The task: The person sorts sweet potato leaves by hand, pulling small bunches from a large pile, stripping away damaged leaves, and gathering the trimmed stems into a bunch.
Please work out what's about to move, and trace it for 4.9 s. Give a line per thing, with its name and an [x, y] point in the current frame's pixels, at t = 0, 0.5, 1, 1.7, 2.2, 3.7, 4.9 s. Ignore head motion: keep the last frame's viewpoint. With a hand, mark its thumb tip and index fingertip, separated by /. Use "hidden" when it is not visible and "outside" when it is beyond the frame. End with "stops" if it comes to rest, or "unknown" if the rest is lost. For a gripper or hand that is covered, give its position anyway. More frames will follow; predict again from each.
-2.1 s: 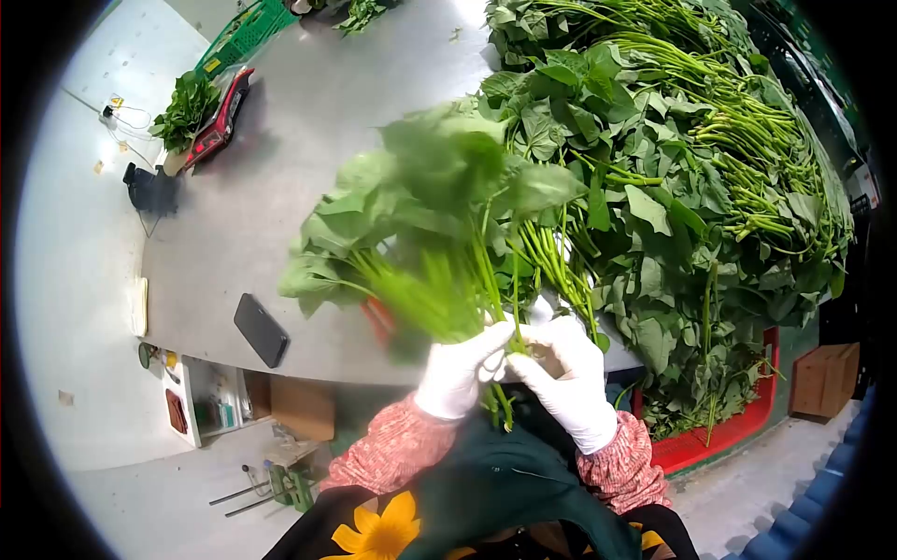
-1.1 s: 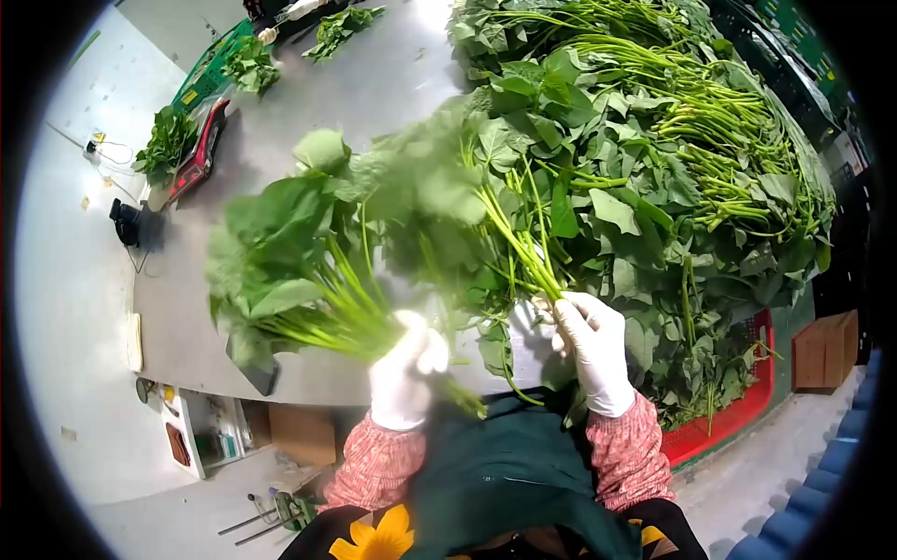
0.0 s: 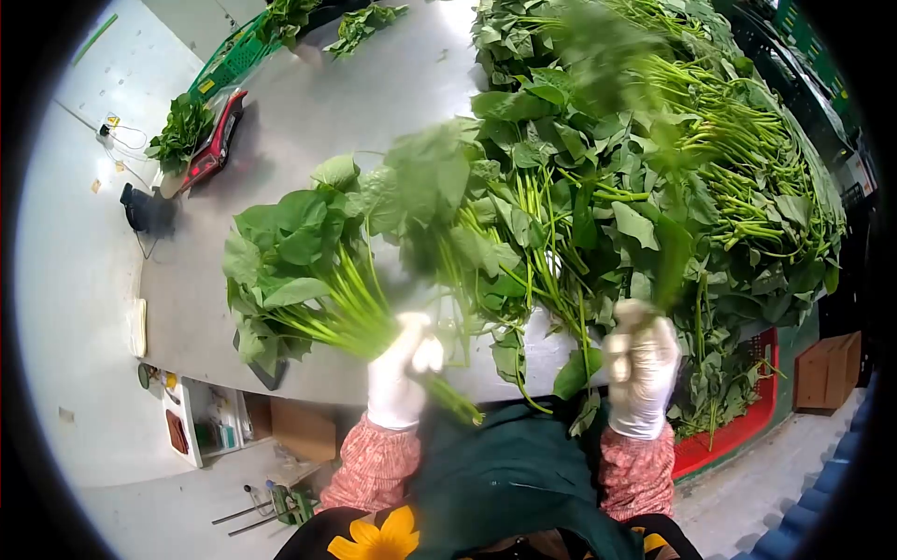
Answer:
gathered bunch of sweet potato stems: [329, 291] [347, 293] [375, 285] [383, 287] [420, 283] [400, 267] [393, 295]
leafy sweet potato sprig: [652, 147] [705, 192] [430, 250] [432, 252] [474, 253] hidden hidden
left hand: [413, 320]/[423, 319] [426, 327]/[434, 329] [480, 354]/[481, 335] [465, 344]/[469, 328] [493, 360]/[497, 345] [475, 401]/[494, 392] [465, 361]/[490, 340]
right hand: [645, 326]/[624, 310] [624, 336]/[609, 322] [528, 378]/[521, 355] [677, 340]/[661, 309] [509, 335]/[510, 317] [496, 341]/[487, 312] [500, 354]/[504, 334]

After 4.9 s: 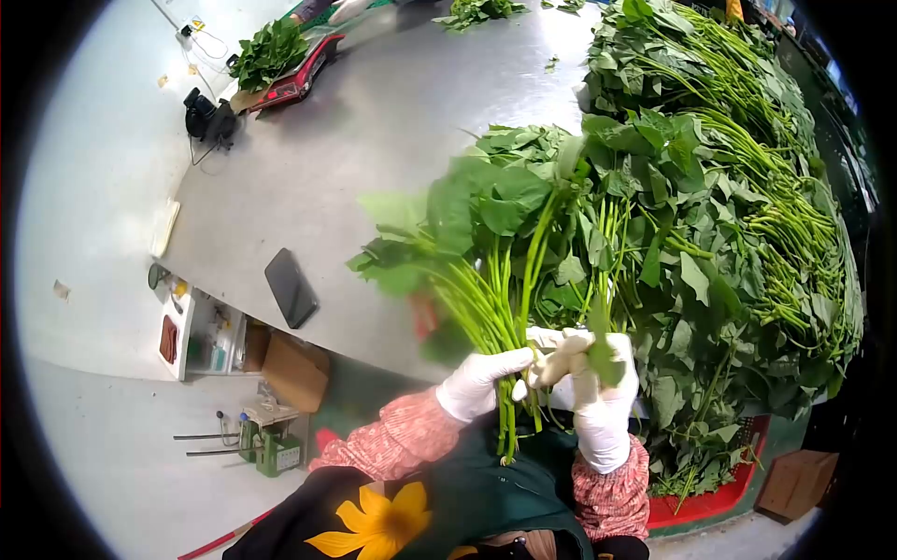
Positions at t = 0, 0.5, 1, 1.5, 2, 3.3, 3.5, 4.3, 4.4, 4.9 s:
gathered bunch of sweet potato stems: [474, 273] [457, 271] [495, 285] [509, 287] [514, 297] [519, 292] [522, 289] [525, 287] [513, 275] [514, 291]
short shoot with broad leaves: hidden hidden hidden hidden hidden hidden hidden [625, 326] [651, 378] [637, 409]
left hand: [526, 354]/[548, 342] [533, 372]/[551, 358] [542, 400]/[560, 383] [548, 409]/[569, 396] [551, 398]/[570, 387] [551, 393]/[571, 389] [553, 391]/[572, 389] [554, 379]/[573, 380] [551, 368]/[570, 368] [547, 374]/[563, 361]
right hand: [572, 355]/[577, 339] [739, 361]/[748, 316] [590, 354]/[582, 331] [545, 372]/[573, 360] [556, 377]/[567, 366] [555, 350]/[572, 334] [558, 349]/[583, 330] [576, 358]/[590, 348] [592, 356]/[600, 344] [582, 387]/[590, 350]

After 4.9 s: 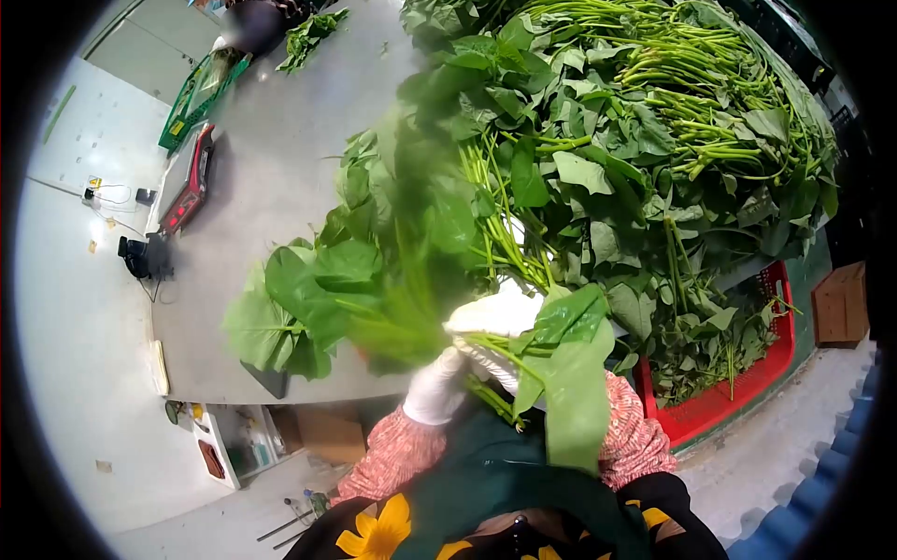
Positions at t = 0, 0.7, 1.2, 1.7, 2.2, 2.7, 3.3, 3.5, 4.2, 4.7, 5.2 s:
gathered bunch of sweet potato stems: [381, 287] [382, 280] [386, 280] [373, 288] [358, 284] [296, 300] [335, 269] [352, 263] [323, 258] [333, 266] [349, 276]
short shoot with broad leaves: [549, 350] [580, 330] [645, 286] hidden hidden hidden hidden hidden hidden hidden hidden
leafy sweet potato sprig: hidden hidden hidden [441, 258] [440, 247] [408, 224] [489, 175] [451, 200] [359, 236] [368, 259] hidden
left hand: [448, 349]/[475, 326] [466, 348]/[487, 328] [474, 347]/[495, 324] [453, 333]/[461, 321] [447, 337]/[457, 327] [387, 336]/[402, 322] [416, 314]/[416, 299] [432, 319]/[440, 299] [413, 331]/[429, 325] [433, 334]/[445, 318] [440, 333]/[448, 324]
right hand: [469, 352]/[456, 313] [526, 315]/[506, 300] [613, 285]/[614, 274] [798, 331]/[805, 320] [504, 328]/[510, 321] [480, 300]/[481, 276] [477, 343]/[495, 329] [466, 364]/[476, 354] [681, 267]/[640, 251] [479, 374]/[477, 366] [471, 363]/[479, 358]

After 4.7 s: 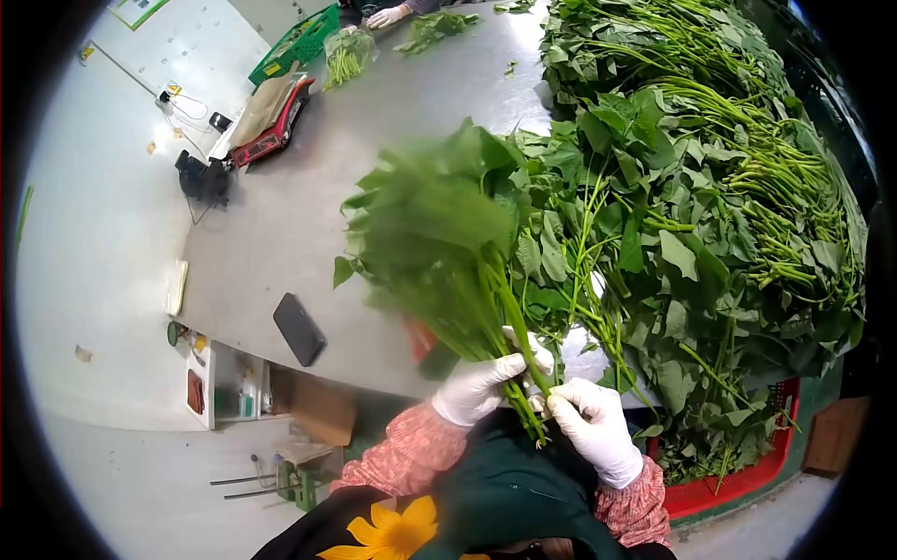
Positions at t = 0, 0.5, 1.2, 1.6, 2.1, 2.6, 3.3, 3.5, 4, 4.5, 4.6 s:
gathered bunch of sweet potato stems: [446, 266] [454, 280] [474, 296] [450, 283] [285, 292] [300, 274] [413, 252] [398, 251] [326, 268] [383, 259] [388, 267]
leafy sweet potato sprig: hidden hidden hidden hidden [475, 262] [520, 237] [497, 241] [450, 234] hidden hidden hidden
long leafy sweet potato sprig: hidden hidden hidden hidden [578, 235] [578, 235] [578, 235] [578, 235] [592, 219] [590, 206] [567, 215]
left hand: [524, 360]/[536, 348] [527, 361]/[534, 354] [539, 374]/[544, 349] [522, 353]/[521, 346] [401, 334]/[405, 319] [398, 322]/[404, 324] [494, 345]/[499, 334] [473, 334]/[487, 335] [435, 337]/[460, 324] [457, 320]/[457, 321] [464, 320]/[465, 320]
right hand: [547, 407]/[546, 399] [537, 395]/[545, 392] [555, 364]/[563, 362] [607, 385]/[609, 376] [547, 342]/[545, 331] [513, 330]/[516, 331] [513, 365]/[511, 356] [634, 338]/[628, 326] [571, 297]/[588, 291] [559, 337]/[563, 324] [546, 350]/[553, 336]

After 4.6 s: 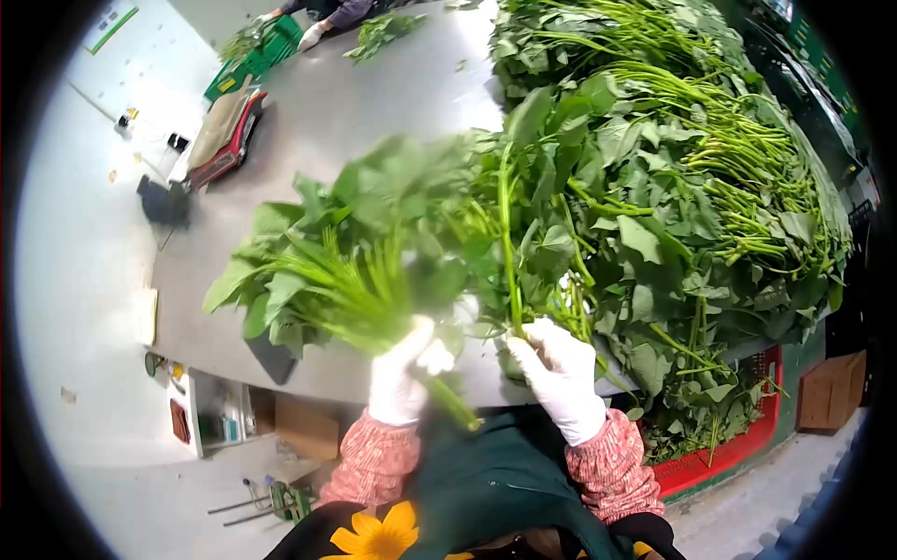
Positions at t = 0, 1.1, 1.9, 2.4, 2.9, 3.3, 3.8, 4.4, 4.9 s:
gathered bunch of sweet potato stems: [343, 280] [399, 272] [350, 273] [367, 304] [319, 373] [284, 317] [285, 308] [286, 306] [272, 310]
long leafy sweet potato sprig: [519, 210] [459, 276] hidden hidden hidden hidden hidden hidden hidden
large handful of sweet potato stems: hidden [515, 249] [515, 249] [515, 249] [515, 249] [515, 249] [526, 213] [520, 224] [525, 215]
left hand: [425, 326]/[426, 325] [474, 352]/[478, 347] [428, 334]/[427, 333] [462, 375]/[472, 365] [471, 388]/[476, 391] [399, 343]/[395, 356] [392, 338]/[393, 348] [385, 326]/[385, 341] [373, 329]/[373, 344]
right hand: [511, 348]/[517, 333] [491, 379]/[495, 373] [761, 374]/[758, 311] [522, 385]/[515, 362] [445, 398]/[430, 377] [513, 315]/[551, 252] [603, 254]/[594, 244] [572, 301]/[559, 303] [609, 273]/[593, 262]

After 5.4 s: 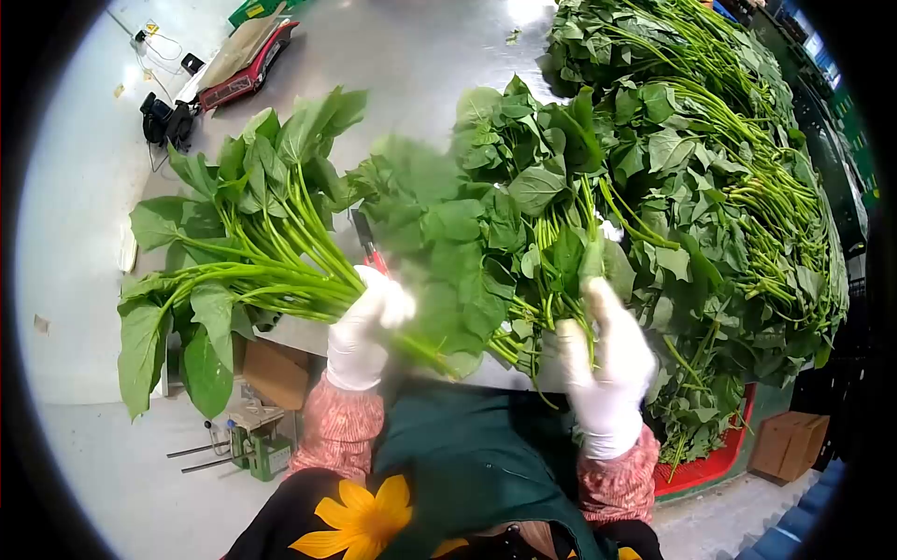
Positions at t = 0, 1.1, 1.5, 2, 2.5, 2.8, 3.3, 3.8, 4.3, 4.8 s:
gathered bunch of sweet potato stems: [259, 259] [222, 284] [253, 269] [261, 265] [318, 255] [337, 257] [329, 255] [348, 270] [323, 254] [240, 287]
small cluster of sweet potato stems: [448, 266] [440, 229] [471, 234] [478, 253] [449, 242] [407, 266] [390, 264] [424, 262] hidden hidden
left hand: [379, 282]/[375, 299] [343, 304]/[343, 316] [356, 297]/[356, 310] [369, 297]/[368, 313] [424, 313]/[424, 317] [450, 338]/[459, 317] [430, 307]/[437, 299] [452, 335]/[466, 321] [429, 318]/[431, 310] [386, 321]/[383, 299]
right hand: [560, 327]/[599, 281] [511, 290]/[513, 278] [571, 301]/[557, 293] [561, 319]/[557, 301] [503, 339]/[503, 319] [482, 355]/[477, 333] [684, 355]/[655, 267] [479, 360]/[478, 333] [667, 329]/[670, 308] [570, 294]/[595, 271]

